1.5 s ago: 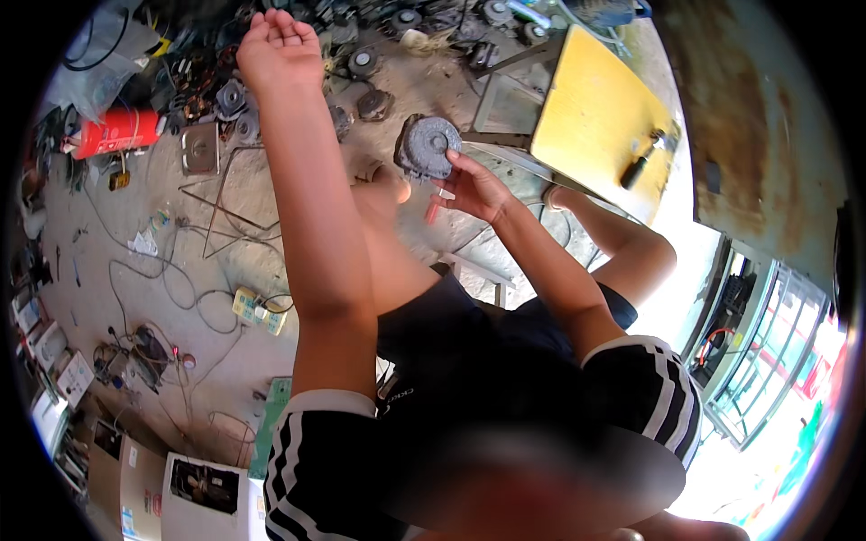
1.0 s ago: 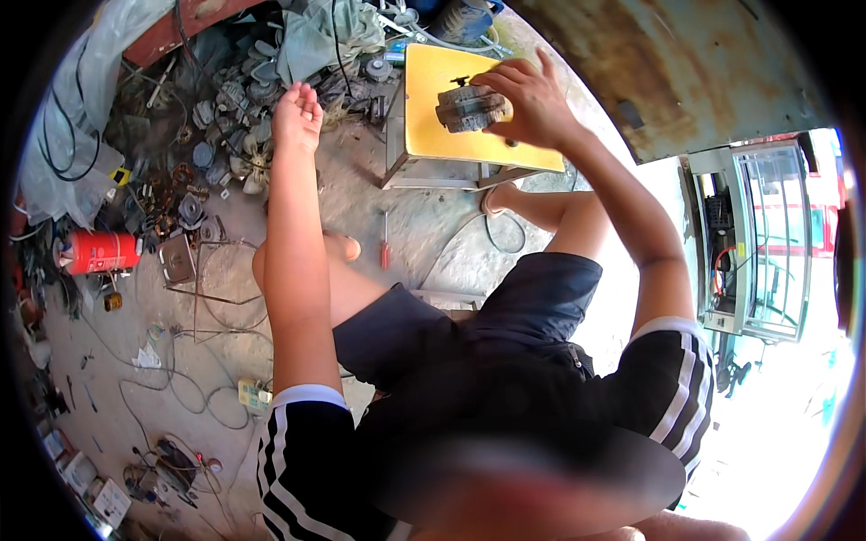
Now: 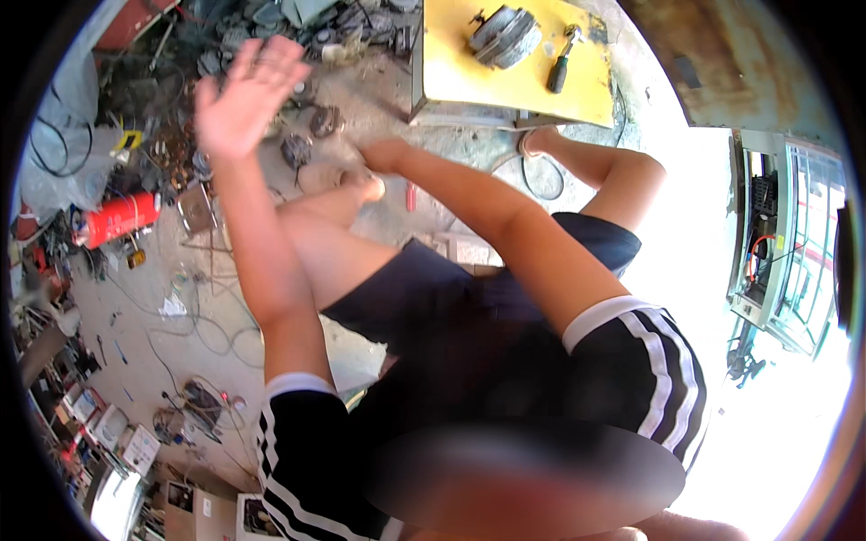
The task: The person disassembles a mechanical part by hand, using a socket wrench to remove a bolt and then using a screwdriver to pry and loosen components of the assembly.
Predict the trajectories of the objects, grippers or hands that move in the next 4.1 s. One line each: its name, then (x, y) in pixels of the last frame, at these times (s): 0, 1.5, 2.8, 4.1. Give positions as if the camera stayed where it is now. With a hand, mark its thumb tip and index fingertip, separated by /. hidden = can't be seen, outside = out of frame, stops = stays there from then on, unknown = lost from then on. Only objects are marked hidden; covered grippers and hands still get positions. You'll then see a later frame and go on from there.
round gray metal motor: (505, 37) (505, 37) (502, 13) (509, 12)
ratchet socket wrench with black handle: (563, 61) (584, 49) (573, 5) (566, 3)
left hand: (202, 70)/(263, 37) (384, 56)/(376, 36) (500, 38)/outside (505, 38)/outside
right hand: (361, 162)/(354, 142) (593, 44)/(589, 54) outside outside

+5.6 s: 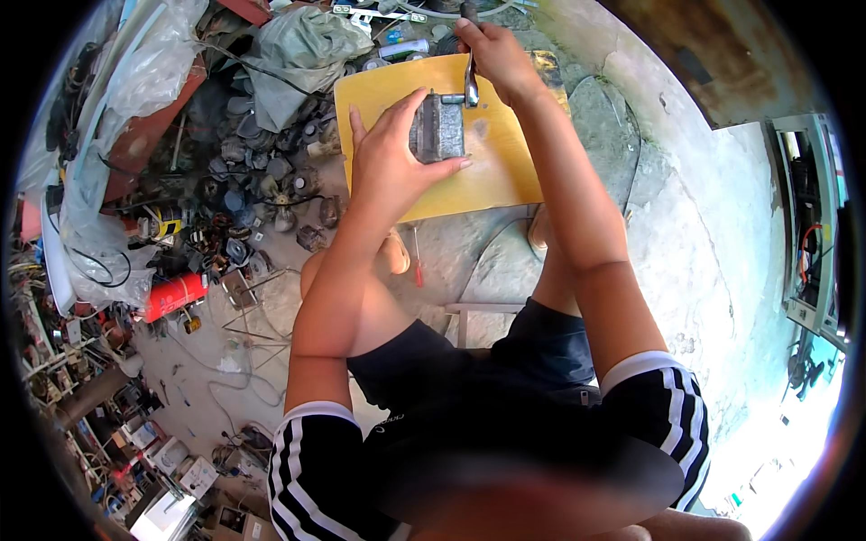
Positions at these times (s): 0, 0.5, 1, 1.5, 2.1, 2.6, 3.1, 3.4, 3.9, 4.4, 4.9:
round gray metal motor: (438, 130) (438, 130) (450, 121) (453, 122) (460, 119) (463, 121) (451, 101) (462, 110) (448, 104) (445, 106) (440, 107)
ratchet socket wrench with black handle: (470, 61) (468, 56) (458, 50) (471, 50) (483, 64) (489, 74) (485, 63) (481, 54) (488, 117) (553, 164) (525, 107)
left hand: (462, 163)/(424, 91) (462, 162)/(423, 90) (478, 152)/(429, 94) (478, 150)/(433, 87) (482, 145)/(438, 90) (483, 149)/(443, 94) (478, 131)/(431, 81) (481, 140)/(435, 84) (476, 133)/(426, 72) (470, 142)/(423, 64) (452, 144)/(416, 73)
right hand: (454, 22)/(451, 40) (453, 21)/(462, 40) (424, 11)/(424, 17) outside/(438, 2) outside/(448, 10) outside/(446, 18) outside outside/(469, 3) (493, 162)/(500, 132) (569, 143)/(575, 130) (555, 55)/(535, 46)

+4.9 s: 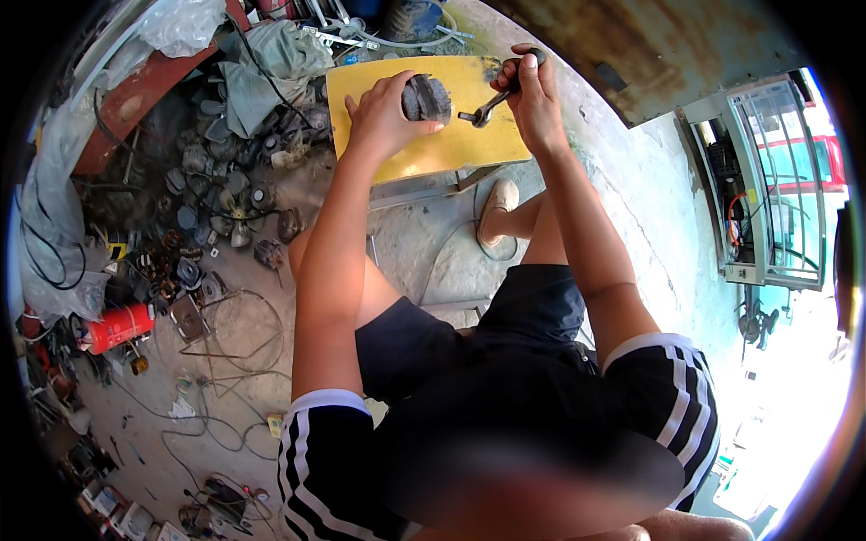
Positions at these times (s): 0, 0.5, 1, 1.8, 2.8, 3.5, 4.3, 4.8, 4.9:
round gray metal motor: (426, 100) (426, 100) (435, 107) (440, 110) (446, 109) (434, 103) stops
ratchet socket wrench with black handle: (503, 92) (469, 73) (467, 90) (468, 101) (473, 110) (437, 40) (502, 96) (478, 135) (489, 132)
left hand: (436, 129)/(407, 73) (439, 128)/(409, 77) (445, 132)/(423, 86) (450, 137)/(429, 86) (457, 137)/(435, 81) (445, 129)/(425, 79) (443, 126)/(414, 73) stops
right hand: (527, 55)/(512, 50) (467, 26)/(453, 31) (442, 38)/(441, 52) (439, 40)/(438, 59) (422, 47)/(438, 61) (416, 33)/(434, 46) (516, 82)/(513, 78) (477, 164)/(491, 140) (489, 160)/(501, 136)

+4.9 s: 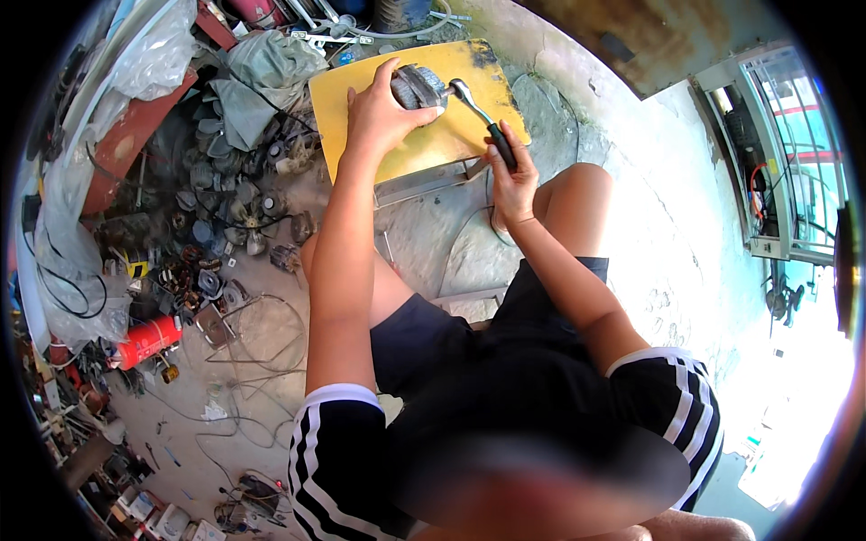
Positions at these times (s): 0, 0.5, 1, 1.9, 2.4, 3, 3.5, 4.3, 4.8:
round gray metal motor: (418, 91) (422, 112) (421, 103) (423, 100) (414, 89) (399, 101) stops
ratchet socket wrench with black handle: (484, 119) (519, 127) (508, 97) (477, 94) (465, 63) (425, 50) (426, 50) (410, 57) (424, 58)
left hand: (436, 113)/(395, 63) (435, 111)/(403, 87) (437, 90)/(406, 70) (435, 125)/(410, 60) (432, 121)/(396, 67) (421, 118)/(377, 75) (426, 118)/(386, 76) (421, 105)/(384, 83) (414, 126)/(376, 80)
right hand: (488, 148)/(499, 122) (529, 126)/(527, 118) (517, 64)/(510, 65) (488, 53)/(484, 60) (453, 16)/(457, 16) (376, 0)/(393, 24) outside/(387, 18) outside outside/(419, 11)

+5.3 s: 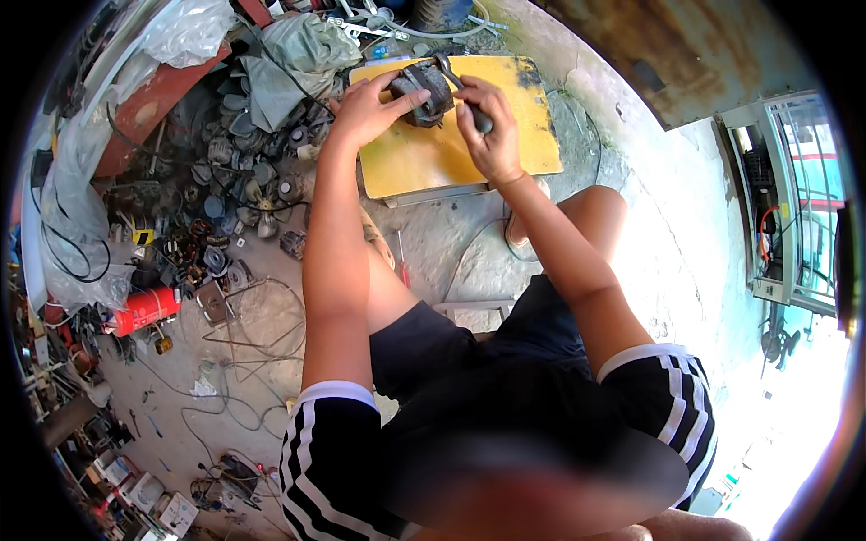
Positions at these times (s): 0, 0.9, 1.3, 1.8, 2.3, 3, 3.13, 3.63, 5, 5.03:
ratchet socket wrench with black handle: (461, 91) (493, 65) (476, 55) (457, 50) (456, 60) (464, 77) (462, 82) hidden (493, 104) (494, 108)
left hand: (427, 102)/(398, 72) (438, 113)/(396, 60) (436, 113)/(399, 61) (437, 113)/(407, 63) (440, 118)/(415, 56) (443, 117)/(416, 59) (444, 118)/(416, 60) (439, 117)/(404, 63) (438, 110)/(405, 55) (438, 109)/(406, 55)
right hand: (459, 107)/(459, 96) (501, 44)/(510, 35) (478, 24)/(481, 23) (424, 5)/(443, 20) (416, 17)/(417, 29) outside/(430, 9) outside/(429, 12) outside/(418, 6) (504, 117)/(506, 101) (506, 127)/(507, 107)

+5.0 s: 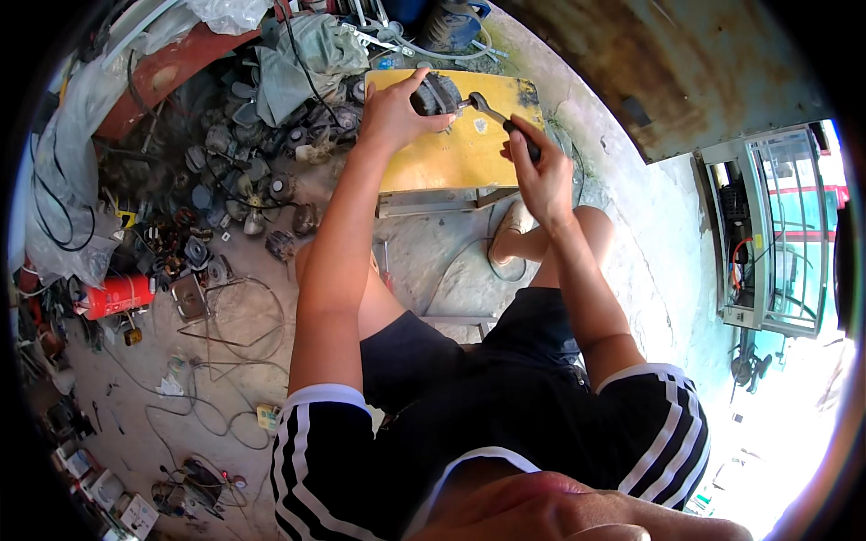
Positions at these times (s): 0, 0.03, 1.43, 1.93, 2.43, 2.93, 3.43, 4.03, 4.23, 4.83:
ratchet socket wrench with black handle: (503, 123) (504, 127) (489, 81) (492, 81) (504, 119) (502, 119) (494, 83) (492, 137) (530, 132) (527, 140)
left hand: (450, 123)/(425, 68) (450, 123)/(426, 68) (444, 119)/(424, 67) (445, 120)/(426, 69) (445, 118)/(425, 68) (446, 119)/(424, 69) (447, 117)/(426, 68) (448, 109)/(429, 69) (446, 104)/(428, 69) (359, 122)/(333, 72)
right hand: (514, 136)/(515, 122) (514, 145)/(514, 128) (486, 60)/(499, 73) (486, 58)/(491, 73) (517, 133)/(509, 110) (512, 133)/(507, 116) (495, 71)/(501, 80) (497, 164)/(501, 132) (519, 154)/(533, 131) (519, 166)/(531, 139)

